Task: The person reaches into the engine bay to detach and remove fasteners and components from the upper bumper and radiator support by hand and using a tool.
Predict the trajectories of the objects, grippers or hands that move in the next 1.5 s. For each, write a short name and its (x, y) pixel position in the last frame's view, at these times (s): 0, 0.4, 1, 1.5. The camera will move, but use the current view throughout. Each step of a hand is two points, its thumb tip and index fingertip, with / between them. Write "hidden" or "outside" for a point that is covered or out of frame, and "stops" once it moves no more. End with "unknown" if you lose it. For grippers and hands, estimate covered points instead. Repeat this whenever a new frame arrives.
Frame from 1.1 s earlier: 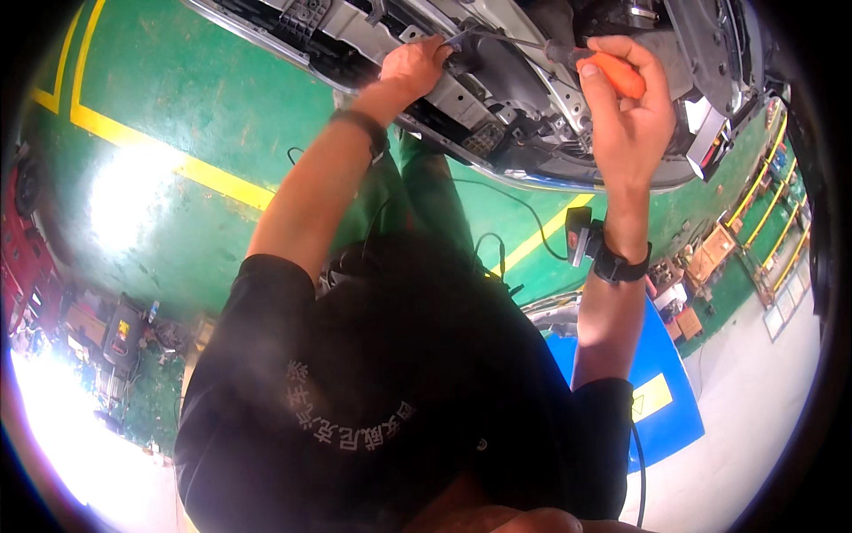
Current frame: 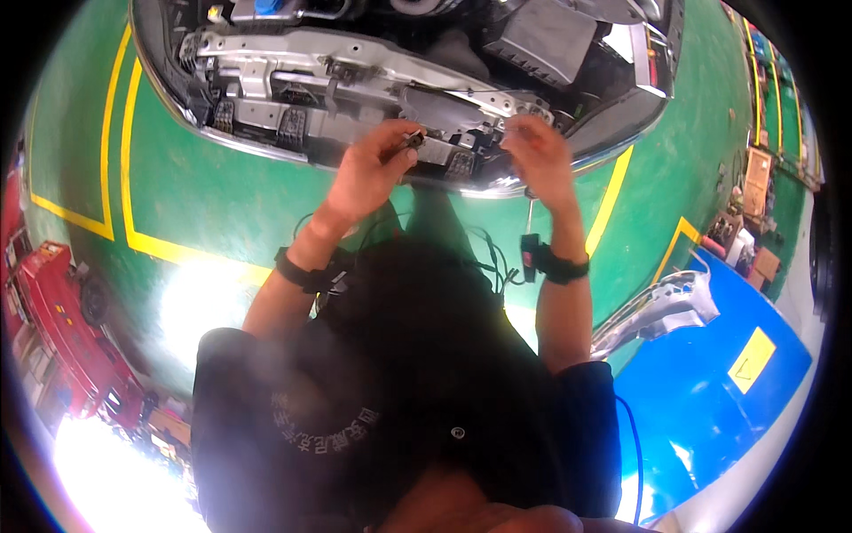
orange-handled clip removal tool: (531, 193) (499, 190) (466, 186) (447, 185)
small black plastic fastener clip: (415, 139) (390, 157) (357, 182) (341, 188)
left hand: (407, 154)/(414, 132) (370, 190)/(373, 168) (357, 199)/(360, 180) (341, 200)/(346, 183)
right hand: (518, 133)/(515, 130) (442, 135)/(449, 142) (437, 132)/(447, 138) (452, 138)/(455, 137)

